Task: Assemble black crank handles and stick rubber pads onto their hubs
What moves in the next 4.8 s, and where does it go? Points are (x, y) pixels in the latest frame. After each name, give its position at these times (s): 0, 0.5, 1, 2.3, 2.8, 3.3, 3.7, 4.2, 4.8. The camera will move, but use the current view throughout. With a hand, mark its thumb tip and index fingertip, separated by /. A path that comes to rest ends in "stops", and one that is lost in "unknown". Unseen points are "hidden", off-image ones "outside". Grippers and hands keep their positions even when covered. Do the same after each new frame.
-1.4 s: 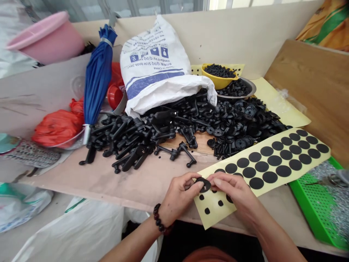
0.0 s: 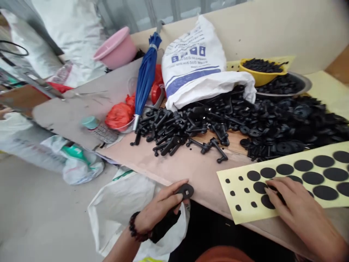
black crank handle: (219, 150) (219, 150) (219, 150) (217, 147) (228, 167) (242, 181) stops
round black rubber pad: (260, 187) (260, 187) (257, 179) (258, 186) (291, 169) (289, 171) (275, 172) (272, 171) (272, 174)
yellow sheet of black pads: (305, 178) (305, 178) (299, 177) stops
left hand: (184, 194)/(189, 181) (168, 200)/(172, 200) (243, 194)/(246, 190) (226, 153)/(219, 145) (228, 175)/(228, 158) (249, 191)/(251, 180) (241, 192)/(253, 180) (243, 190)/(253, 179) (239, 192)/(253, 180)
right hand: (268, 190)/(264, 184) (254, 188)/(249, 183) (257, 187)/(251, 183) (256, 194)/(260, 202) (267, 180)/(270, 190) (267, 182)/(273, 192) (262, 181)/(267, 190) (261, 180)/(263, 187) (262, 181)/(263, 187)

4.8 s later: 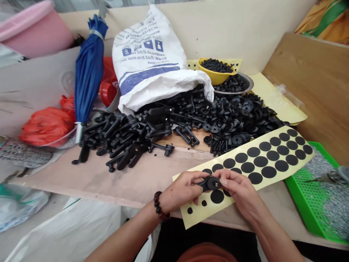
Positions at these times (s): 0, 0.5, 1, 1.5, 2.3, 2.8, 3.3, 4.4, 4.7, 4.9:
black crank handle: (206, 184) (207, 184) (206, 184) (209, 183) (204, 182) (197, 201) (207, 207) (216, 198) (216, 205) (218, 206)
round black rubber pad: (214, 183) (215, 184) (213, 183) (214, 183) (210, 184) (206, 187) (208, 191) (221, 196) (221, 191) (223, 194)
left hand: (202, 195)/(215, 178) (203, 195)/(216, 180) (202, 195)/(216, 180) (214, 183)/(215, 180) (210, 183)/(211, 180) (207, 182)/(205, 182) (209, 186)/(209, 185) (220, 192)/(227, 190) (220, 187)/(225, 185) (219, 190)/(226, 186)
right hand: (220, 179)/(222, 184) (220, 179)/(222, 185) (219, 180)/(223, 187) (219, 182)/(223, 188) (219, 182)/(213, 184) (216, 189)/(209, 182) (218, 196)/(212, 191) (230, 196)/(229, 202) (232, 198)/(226, 193) (238, 199)/(233, 191)

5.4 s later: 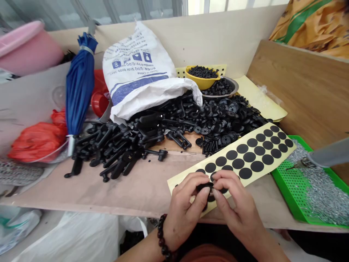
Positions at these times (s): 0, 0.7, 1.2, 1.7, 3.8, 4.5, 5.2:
black crank handle: (205, 194) (208, 204) (206, 203) (205, 201) (162, 225) (137, 208) (171, 227)
round black rubber pad: (208, 190) (210, 192) (207, 189) (205, 188) hidden (142, 204) (174, 226)
left hand: (206, 191)/(213, 184) (209, 188)/(214, 185) (205, 184)/(210, 183) (203, 185)/(208, 182) (162, 199)/(179, 192) (147, 208)/(151, 189) (175, 236)/(182, 205)
right hand: (218, 192)/(215, 193) (219, 191)/(217, 195) (221, 183)/(215, 184) (213, 190)/(212, 193) (191, 203)/(190, 189) (211, 194)/(208, 193) (185, 211)/(184, 222)

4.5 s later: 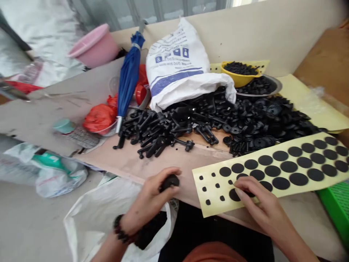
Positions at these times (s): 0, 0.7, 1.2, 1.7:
black crank handle: (168, 184) (194, 210) hidden hidden
round black rubber pad: (172, 182) (197, 209) hidden hidden
left hand: (176, 186)/(180, 172) (198, 219)/(206, 193) (218, 211)/(224, 209) (231, 205)/(234, 200)
right hand: (237, 192)/(233, 190) (211, 199)/(208, 208) (242, 193)/(237, 193) (244, 192)/(240, 194)

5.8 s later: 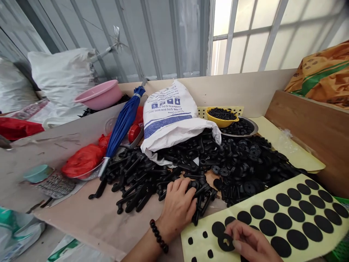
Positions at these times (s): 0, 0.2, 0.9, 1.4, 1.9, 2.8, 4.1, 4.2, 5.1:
black crank handle: hidden hidden (213, 231) (222, 258) outside outside (224, 254) (224, 254) outside
round black rubber pad: hidden (226, 242) (258, 239) (246, 253) (241, 255) (239, 259) (232, 256) (232, 256) outside
left hand: (194, 198)/(198, 193) (201, 193)/(204, 186) (225, 229)/(224, 214) (230, 252)/(239, 237) (230, 254)/(241, 243) (234, 254)/(243, 250) (231, 256)/(234, 253) (230, 256)/(233, 256) outside

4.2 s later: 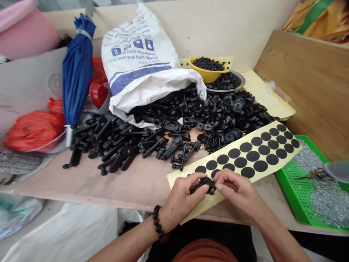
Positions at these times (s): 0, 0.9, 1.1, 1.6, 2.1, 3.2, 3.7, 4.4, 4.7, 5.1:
black crank handle: (202, 186) (163, 209) (119, 236) hidden hidden hidden hidden hidden hidden hidden
black crank handle: hidden hidden hidden hidden hidden (190, 138) (209, 175) (206, 178) stops
round black rubber pad: (209, 186) (168, 206) (125, 233) hidden hidden hidden hidden hidden hidden hidden
round black rubber pad: (217, 175) (217, 175) (215, 176) (211, 179) (206, 182) (219, 177) (219, 176) (214, 178) stops
left hand: (207, 186)/(210, 186) (169, 212)/(172, 199) (124, 234)/(135, 216) (195, 198)/(197, 186) (200, 193)/(201, 179) (193, 147)/(200, 141) (201, 182)/(214, 166) (204, 181)/(214, 169) (206, 181)/(213, 169) (208, 183)/(214, 171)
right hand: (217, 184)/(220, 190) (187, 204)/(177, 191) (205, 174)/(203, 173) (206, 175)/(204, 175) (206, 174)/(206, 179) (226, 176)/(230, 182) (227, 175)/(230, 182) (222, 177)/(225, 184) stops

